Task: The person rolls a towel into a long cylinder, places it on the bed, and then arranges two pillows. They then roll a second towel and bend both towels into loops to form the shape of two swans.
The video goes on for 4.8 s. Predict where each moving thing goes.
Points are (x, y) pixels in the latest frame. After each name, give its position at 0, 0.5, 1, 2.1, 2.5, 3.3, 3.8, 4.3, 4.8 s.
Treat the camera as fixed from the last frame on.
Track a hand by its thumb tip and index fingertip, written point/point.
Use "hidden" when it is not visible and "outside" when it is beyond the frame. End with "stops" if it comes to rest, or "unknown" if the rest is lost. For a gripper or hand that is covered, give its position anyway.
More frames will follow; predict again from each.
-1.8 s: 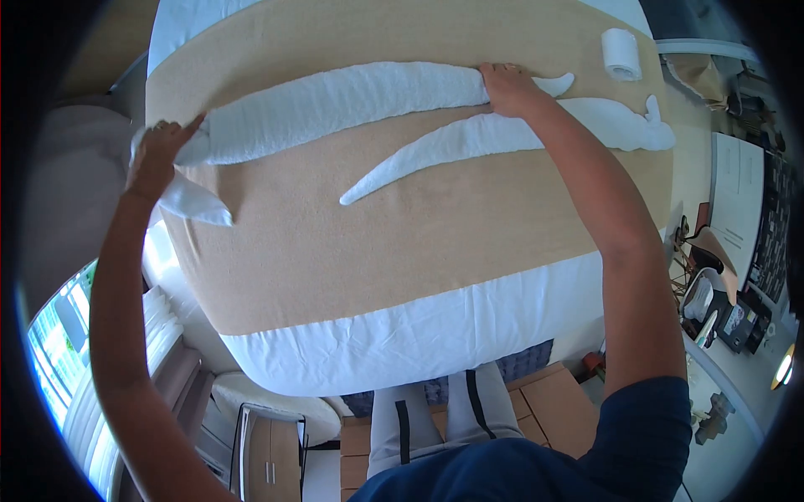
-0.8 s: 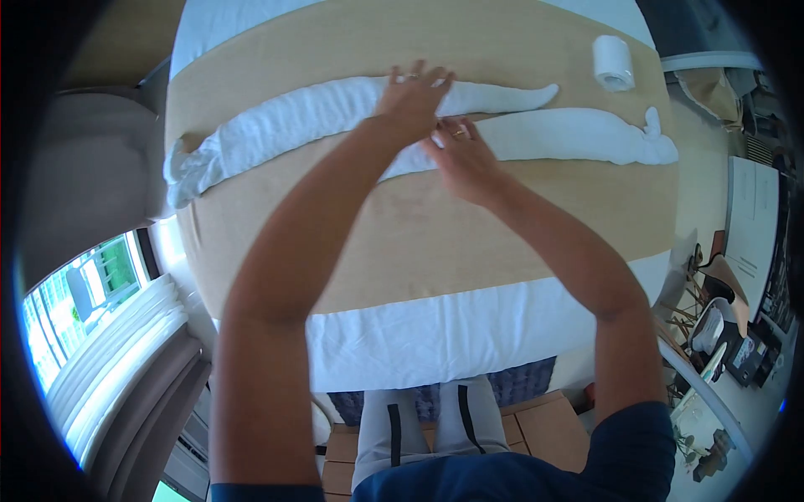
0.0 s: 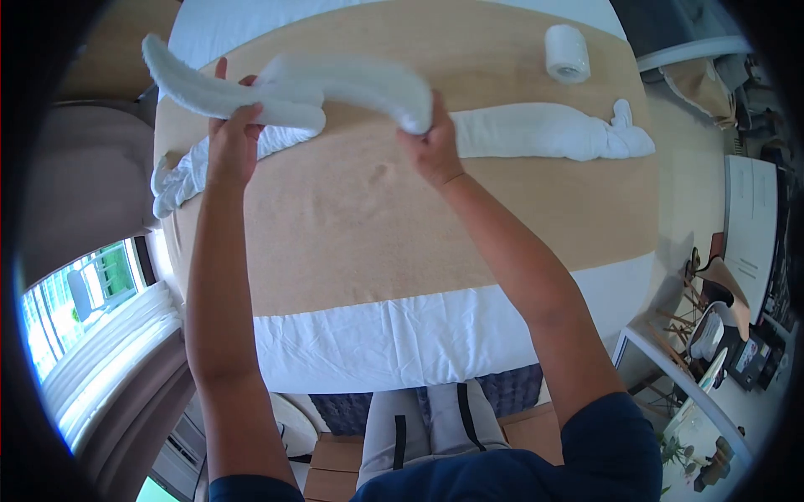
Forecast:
white rolled towel: (291, 128) (271, 119) (278, 112) (324, 99) (341, 106) (332, 60) (259, 107) (318, 69) (300, 125)
smooth white rolled towel: (471, 132) (430, 105) (430, 103) (371, 96) (381, 79) (429, 96) (394, 109) (384, 97) (434, 94)
left hand: (265, 101)/(234, 60) (342, 94)/(341, 61) (330, 65)/(330, 50) (292, 151)/(266, 82) (301, 159)/(304, 96) (390, 78)/(366, 55) (340, 87)/(326, 79) (372, 64)/(344, 47) (399, 73)/(312, 18)
right hand: (399, 122)/(409, 97) (352, 58)/(364, 51) (344, 65)/(352, 57) (337, 37)/(355, 11) (378, 5)/outside (491, 141)/(503, 60) (519, 121)/(512, 82) (397, 146)/(402, 75) (345, 108)/(391, 51)

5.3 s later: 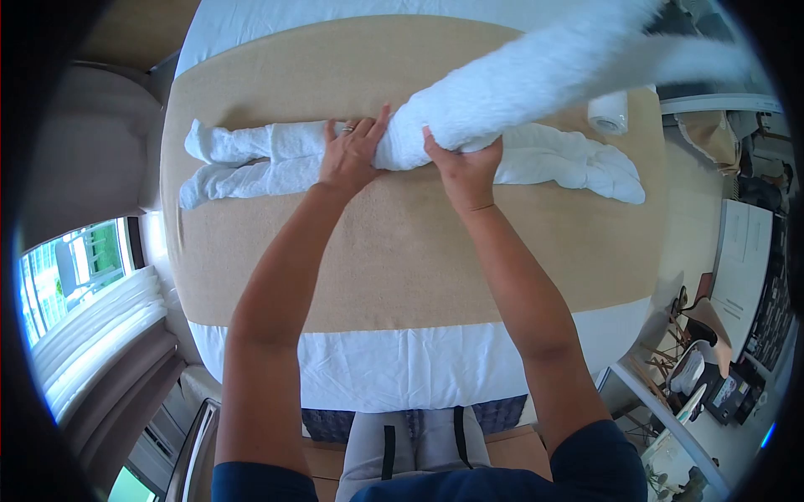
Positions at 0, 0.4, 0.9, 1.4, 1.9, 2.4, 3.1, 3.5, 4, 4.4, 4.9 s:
white rolled towel: (404, 136) (389, 138) (394, 139) (401, 136) (350, 159) (414, 166) (332, 162) (341, 158) (344, 150) (319, 146) (343, 152)
smooth white rolled towel: (518, 153) (513, 158) (508, 155) (511, 153) (515, 159) (479, 151) (463, 150) (464, 153) (521, 153) (503, 153) (520, 156)
left hand: (384, 169)/(387, 104) (321, 192)/(319, 129) (284, 172)/(290, 108) (224, 200)/(225, 130) (473, 148)/(430, 61) (439, 93)/(410, 67) (446, 103)/(420, 79) (467, 110)/(442, 84) (475, 142)/(441, 85) (408, 166)/(407, 125) (434, 176)/(429, 132)
right hand: (422, 136)/(467, 99) (423, 127)/(452, 108) (421, 127)/(452, 104) (418, 131)/(469, 94) (412, 129)/(463, 85) (535, 178)/(538, 149) (527, 184)/(519, 162) (532, 182)/(539, 125) (415, 161)/(453, 80) (418, 146)/(440, 97) (439, 140)/(464, 93)

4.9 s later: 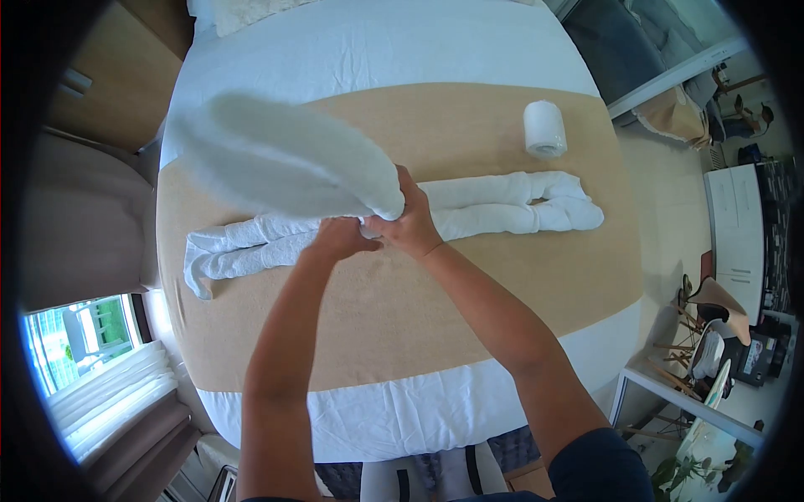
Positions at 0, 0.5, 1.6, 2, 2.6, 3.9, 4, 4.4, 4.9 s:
white rolled towel: (295, 236) (338, 183) (384, 177) (385, 220) (374, 214) (389, 197) (396, 200) (397, 225) (391, 219)
smooth white rolled towel: (442, 210) (425, 214) (448, 198) (444, 218) (439, 216) (446, 186) (439, 187) (479, 235) (472, 227)
left hand: (381, 242)/(371, 202) (406, 202)/(388, 164) (444, 204)/(394, 120) (367, 197)/(362, 124) (365, 203)/(317, 151) (416, 225)/(371, 156) (395, 204)/(330, 149) (358, 166)/(338, 108) (339, 196)/(374, 157)
right hand: (367, 213)/(381, 166) (484, 231)/(469, 167) (419, 213)/(442, 122) (438, 184)/(447, 131) (438, 193)/(456, 147) (420, 220)/(431, 169) (424, 222)/(438, 162) (408, 149)/(381, 67) (494, 167)/(472, 149)

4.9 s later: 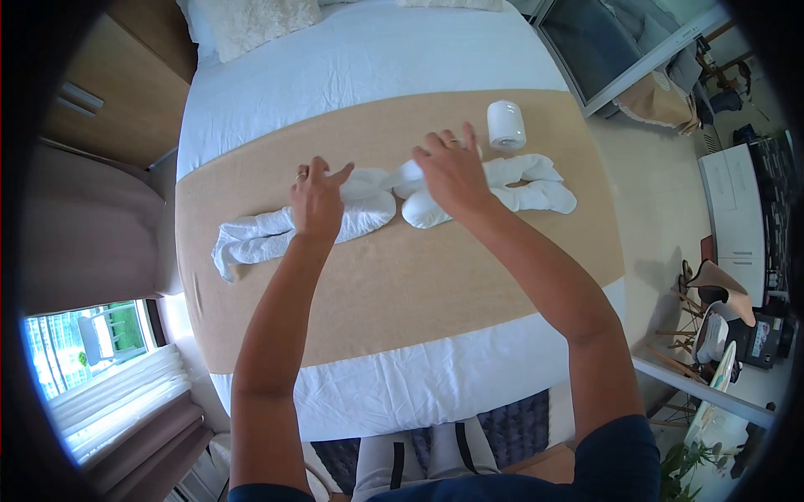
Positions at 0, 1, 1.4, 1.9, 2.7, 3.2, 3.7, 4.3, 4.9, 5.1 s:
white rolled towel: (364, 205) (371, 209) (366, 210) (346, 202) (343, 198) (349, 194) (352, 205) (357, 200) (346, 204) (352, 211)
smooth white rolled towel: (425, 205) (425, 208) (425, 210) (433, 206) (435, 183) (438, 197) (444, 200) (452, 179) (459, 165) (472, 176)
left hand: (325, 189)/(349, 159) (369, 212)/(361, 190) (387, 239)/(357, 208) (406, 185)/(394, 173) (406, 172)/(397, 160) (404, 169)/(394, 149) (406, 174)/(381, 151) (409, 173)/(392, 152) (404, 167)/(380, 141) (408, 179)/(390, 145)
right hand: (437, 157)/(420, 146) (400, 174)/(407, 162) (394, 179)/(403, 167) (401, 178)/(411, 159) (420, 228)/(403, 182) (458, 217)/(445, 162) (454, 218)/(449, 164) (417, 205)/(418, 182) (410, 185)/(414, 181) (421, 188)/(417, 177)

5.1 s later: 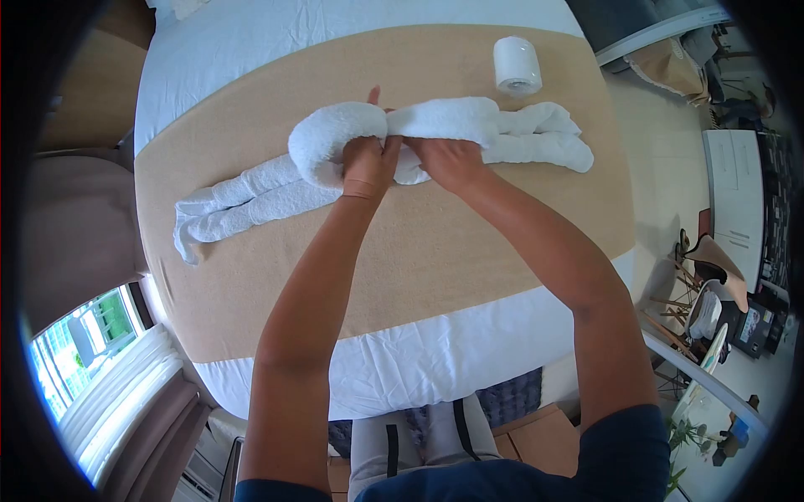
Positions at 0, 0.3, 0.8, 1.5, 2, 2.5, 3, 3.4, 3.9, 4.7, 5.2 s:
white rolled towel: (320, 173) (324, 177) (316, 176) (318, 173) (342, 176) (335, 172) (331, 163) (316, 162) (310, 156) (300, 167) (292, 174)
smooth white rolled towel: (480, 125) (480, 133) (464, 134) (447, 138) (419, 173) (405, 174) (404, 174) (411, 172) (419, 168) (433, 160) (433, 155)
left hand: (394, 128)/(370, 84) (398, 127)/(370, 86) (389, 130)/(363, 93) (398, 125)/(349, 83) (351, 214)/(318, 193) (388, 171)/(370, 137) (383, 156)/(368, 135) (339, 160)/(253, 127) (366, 177)/(334, 138) (386, 129)/(382, 115) (370, 124)/(329, 86)
right hand: (412, 139)/(406, 125) (413, 171)/(408, 138) (378, 162)/(379, 139) (433, 145)/(447, 87) (375, 132)/(370, 98) (365, 126)/(356, 101) (370, 126)/(362, 91) (366, 120)/(361, 95) (366, 116)/(368, 92) (426, 106)/(394, 70) (439, 127)/(431, 72)

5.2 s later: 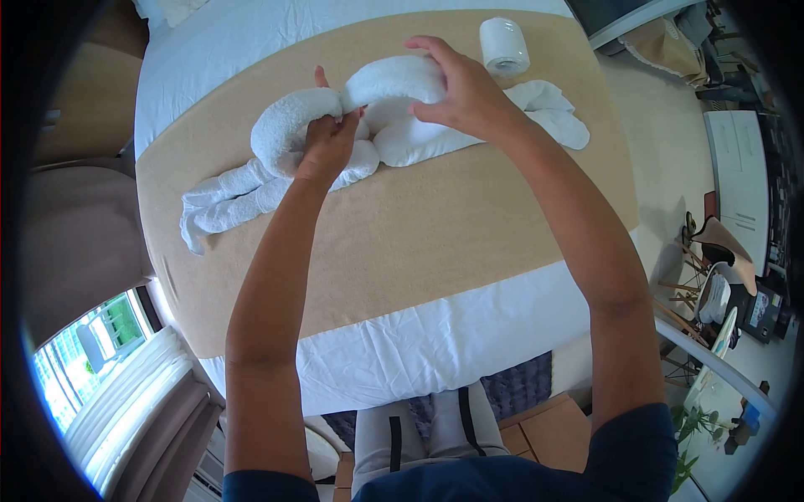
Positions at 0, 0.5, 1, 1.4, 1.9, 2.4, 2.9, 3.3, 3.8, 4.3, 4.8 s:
white rolled towel: (283, 161) (283, 157) (286, 158) (293, 154) (289, 155) (291, 160) (300, 149) (291, 146) (291, 147) (299, 166) (306, 163)
smooth white rolled towel: (417, 132) (443, 102) (450, 109) (456, 107) (452, 98) (448, 112) (423, 134) (430, 124) (429, 125) (413, 146) (422, 141)
left hand: (356, 108)/(315, 75) (360, 101)/(317, 68) (361, 109)/(317, 75) (373, 107)/(363, 96) (362, 100)/(350, 100) (374, 108)/(331, 68) (395, 107)/(373, 81) (389, 98)/(364, 106) (388, 100)/(368, 103) (397, 118)/(384, 98) (390, 97)/(386, 79)
right hand: (419, 103)/(407, 50) (376, 124)/(369, 109) (384, 139)/(378, 124) (376, 160)/(369, 118) (396, 138)/(382, 119) (391, 163)/(380, 147) (416, 85)/(406, 53) (410, 164)/(424, 150) (383, 154)/(398, 143) (384, 118)/(390, 87) (385, 97)/(385, 71)

